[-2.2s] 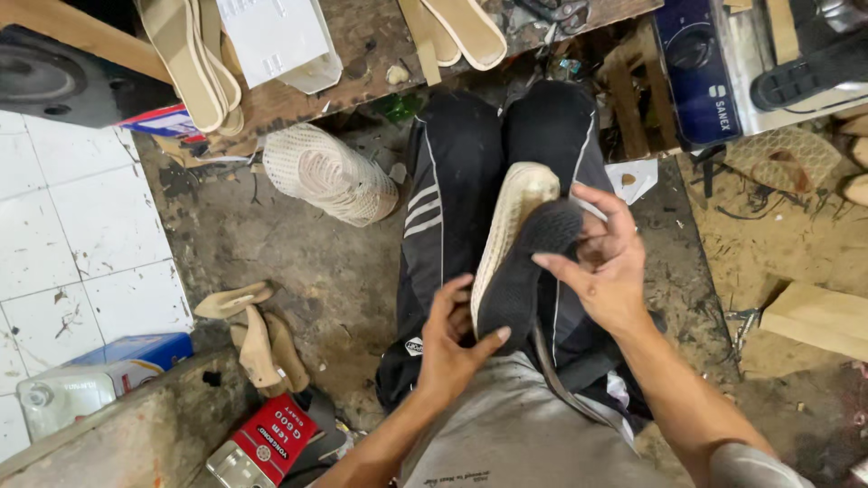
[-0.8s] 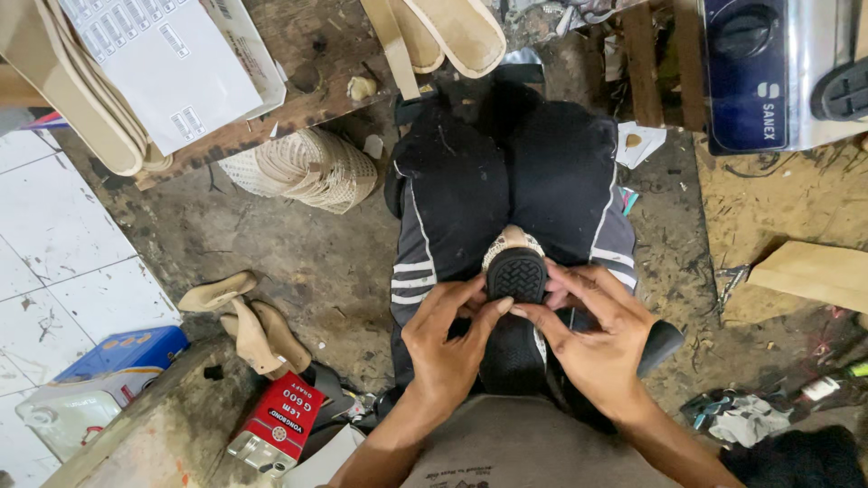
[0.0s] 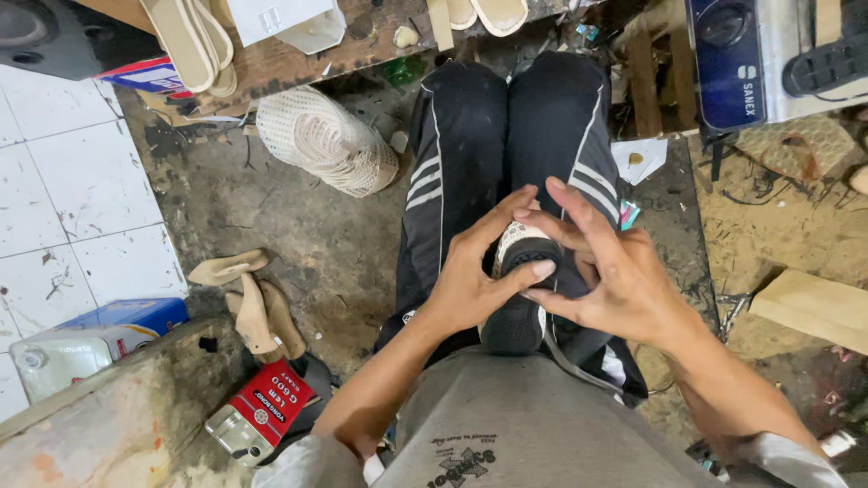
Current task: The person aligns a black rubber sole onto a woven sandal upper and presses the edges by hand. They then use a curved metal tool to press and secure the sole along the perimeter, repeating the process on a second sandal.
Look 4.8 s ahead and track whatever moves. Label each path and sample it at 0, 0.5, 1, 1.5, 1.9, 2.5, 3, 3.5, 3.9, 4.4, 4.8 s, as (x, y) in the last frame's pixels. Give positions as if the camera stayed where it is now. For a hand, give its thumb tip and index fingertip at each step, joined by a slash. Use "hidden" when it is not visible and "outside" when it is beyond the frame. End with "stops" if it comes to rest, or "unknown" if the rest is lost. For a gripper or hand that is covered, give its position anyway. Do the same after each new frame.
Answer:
black rubber sole: (518, 305) (574, 242) (574, 229) (531, 217) (496, 223) (477, 193) (457, 197) (496, 186) (514, 169) (523, 161) (531, 160)
cream woven shoe upper on wooden last: (518, 236) (575, 194) (577, 172) (536, 165) (505, 169) (475, 158) (458, 164) (488, 154) (494, 144) (475, 147) (477, 146)
left hand: (541, 270)/(527, 196) (601, 248)/(589, 159) (599, 248)/(640, 182) (560, 226)/(567, 174) (509, 235)/(506, 184) (464, 209)/(444, 160) (452, 209)/(424, 169) (499, 194)/(478, 139) (498, 178)/(479, 131) (523, 166)/(512, 110) (540, 164)/(540, 108)
right hand: (538, 299)/(555, 181) (577, 238)/(648, 200) (587, 220)/(624, 206) (544, 212)/(586, 187) (504, 219)/(524, 203) (480, 205)/(501, 180) (464, 199)/(488, 155) (530, 185)/(525, 181) (531, 182)/(541, 158) (548, 169)/(552, 150) (563, 160)/(568, 145)

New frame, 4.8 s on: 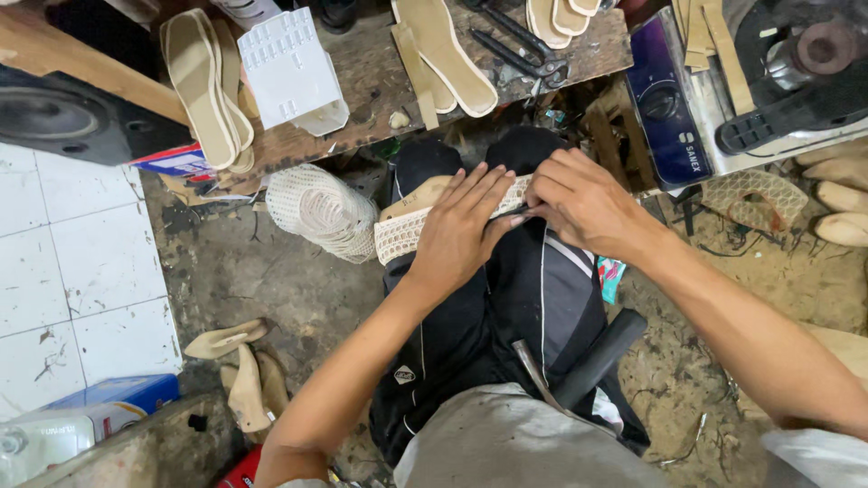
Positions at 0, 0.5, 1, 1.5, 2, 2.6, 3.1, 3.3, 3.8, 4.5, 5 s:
black rubber sole: (507, 217) (509, 220) (506, 215) (471, 234) (491, 230) (492, 229) (490, 225) (493, 221) (487, 228) (474, 233) (478, 226)
cream woven shoe upper on wooden last: (458, 207) (462, 214) (464, 208) (475, 204) (480, 197) (473, 202) (470, 199) (468, 202) (480, 201) stops
left hand: (515, 220)/(510, 173) (510, 225)/(506, 183) (524, 221)/(519, 174) (421, 247)/(402, 196) (492, 245)/(479, 228) (497, 240)/(482, 227) (508, 230)/(486, 218) (511, 224)/(485, 217) (507, 220)/(486, 219) (468, 243)/(453, 235) (473, 234)/(455, 232)
right hand: (536, 216)/(537, 202) (524, 221)/(521, 181) (531, 206)/(522, 181) (539, 248)/(544, 172) (532, 235)/(545, 214) (526, 239)/(531, 215) (536, 230)/(540, 211) (526, 233)/(540, 206) (526, 235)/(522, 189) (493, 238)/(499, 224) (491, 229)/(499, 209)

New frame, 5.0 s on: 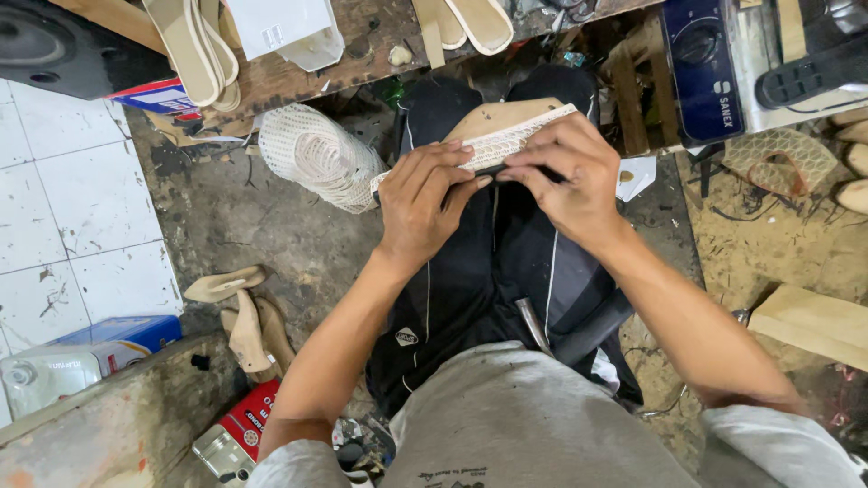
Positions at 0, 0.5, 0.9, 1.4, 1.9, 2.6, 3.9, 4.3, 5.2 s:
black rubber sole: (488, 171) (481, 171) (455, 184) (470, 185) (469, 191) (457, 194) (492, 234) (461, 199) (529, 266)
cream woven shoe upper on wooden last: (491, 140) (491, 143) (489, 149) (486, 148) (482, 158) (473, 158) (478, 174) (444, 217) (503, 272)
curved metal cobbler's hammer with black handle: (570, 346) (570, 346) (570, 346) (570, 346) (570, 346) (570, 346) (570, 346) (570, 346) (632, 352)
left hand: (482, 180)/(463, 176) (477, 185)/(460, 154) (458, 195)/(447, 167) (461, 193)/(451, 166) (449, 201)/(437, 164) (417, 193)/(415, 161) (460, 177)/(479, 147) (395, 99)/(437, 91) (514, 183)/(531, 161)
right hand: (501, 175)/(512, 153) (498, 169)/(494, 140) (474, 197)/(477, 178) (479, 195)/(475, 155) (460, 190)/(457, 153) (454, 217)/(449, 147) (524, 193)/(502, 163) (491, 297)/(492, 216) (615, 352)/(628, 323)

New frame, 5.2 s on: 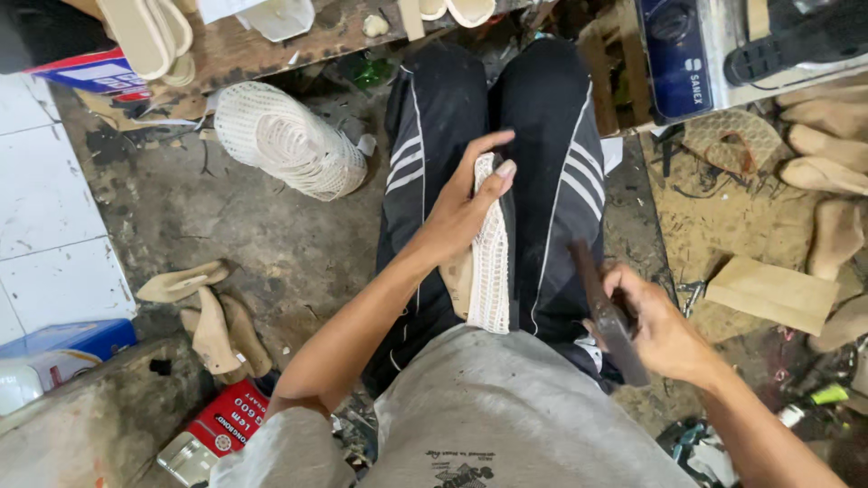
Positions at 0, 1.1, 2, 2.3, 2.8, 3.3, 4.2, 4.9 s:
black rubber sole: (510, 244) (508, 234) (512, 228) (510, 227) (517, 234) (516, 208) (571, 208) (563, 229)
cream woven shoe upper on wooden last: (484, 251) (481, 247) (486, 243) (483, 243) (489, 253) (484, 227) (502, 157) (492, 164)
curved metal cobbler's hammer with black handle: (610, 323) (562, 172) (553, 161) (563, 151) (524, 108) (571, 133) (676, 295) (686, 330)
left hand: (494, 159)/(508, 137) (476, 127)/(518, 165) (480, 133)/(520, 170) (481, 134)/(521, 172) (489, 143)/(526, 177) (485, 76)/(540, 111) (585, 105)/(607, 155) (591, 156)/(594, 198)
right hand: (593, 324)/(605, 295) (538, 213)/(527, 195) (553, 176)/(536, 170) (545, 187)/(539, 173) (502, 163)/(491, 142) (582, 149)/(558, 126) (618, 270)/(616, 233) (625, 290)/(626, 261)

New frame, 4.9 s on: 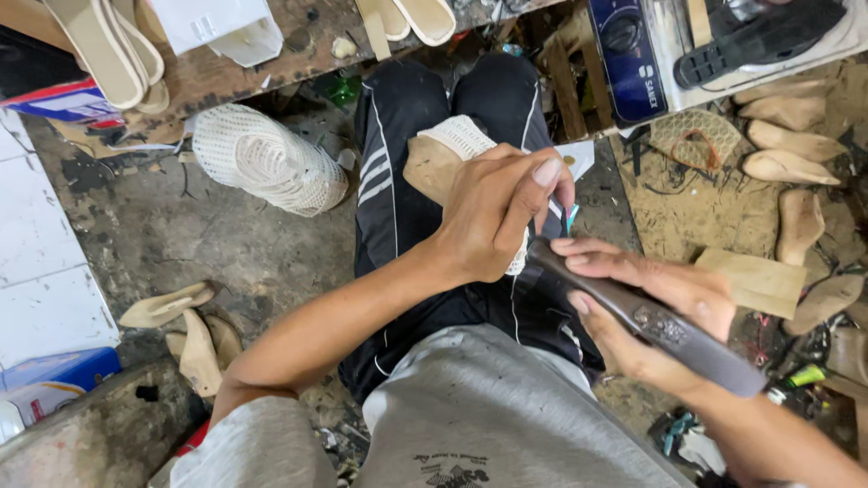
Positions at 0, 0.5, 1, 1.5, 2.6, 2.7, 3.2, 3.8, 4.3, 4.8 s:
black rubber sole: (530, 233) (543, 231) (498, 199) (501, 197) (500, 194) (502, 195) (504, 197) (513, 208) (511, 206) (504, 201)
cream woven shoe upper on wooden last: (461, 176) (465, 176) (457, 195) (467, 198) (465, 193) (467, 194) (467, 195) (476, 205) (476, 209) (471, 201)
curved metal cobbler's hammer with black handle: (640, 319) (665, 296) (573, 295) (613, 332) (595, 281) (594, 277) (590, 255) (591, 225) (581, 193) (562, 152)
left hand: (549, 165)/(557, 203) (545, 190)/(554, 213) (460, 205)/(431, 173) (487, 221)/(465, 209) (497, 237)/(455, 213) (498, 241)/(454, 216) (498, 244)/(455, 215) (507, 256)/(452, 228) (506, 253)/(461, 221) (502, 246)/(473, 218)
right hand: (593, 287)/(592, 259) (583, 289)/(575, 261) (575, 301)/(561, 269) (566, 320)/(561, 298) (556, 276)/(549, 260) (559, 271)/(550, 257) (554, 245)/(547, 235) (551, 223)/(547, 213) (534, 194)/(533, 185) (531, 156)/(524, 146)

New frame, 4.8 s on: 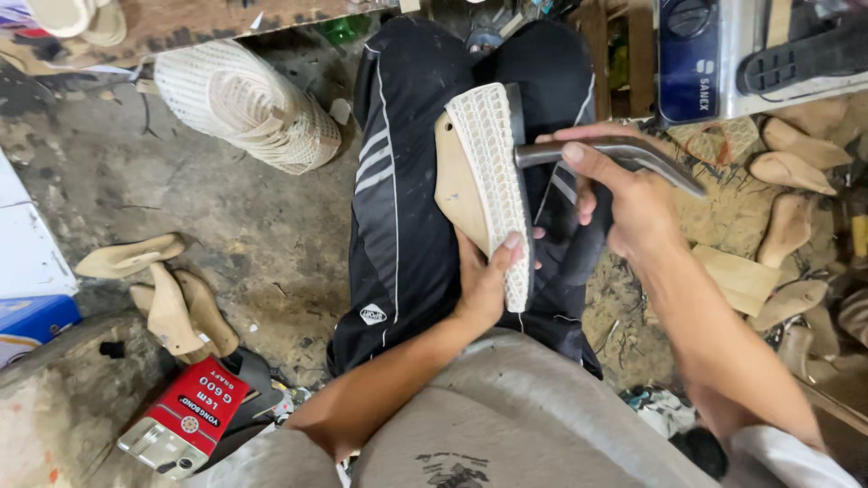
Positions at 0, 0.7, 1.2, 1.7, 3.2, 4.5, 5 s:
black rubber sole: (525, 192) (511, 248) (515, 234) (520, 223) (506, 246) (558, 233) (537, 240)
cream woven shoe upper on wooden last: (488, 187) (475, 249) (481, 244) (484, 235) (471, 247) (512, 194) (494, 203)
curved metal cobbler's hammer with black handle: (610, 157) (588, 248) (621, 257) (609, 224) (599, 205) (637, 292) (633, 264)
left hand: (518, 244)/(486, 204) (494, 182)/(493, 163) (505, 196)/(508, 178) (510, 196)/(514, 173) (478, 163)/(498, 164) (535, 253)/(527, 246) (502, 258)/(510, 246)
right hand: (574, 157)/(565, 142) (574, 239)/(557, 221) (573, 249)/(568, 227) (590, 219)/(576, 205) (576, 204)/(560, 180) (615, 303)/(602, 268) (607, 282)/(587, 249)

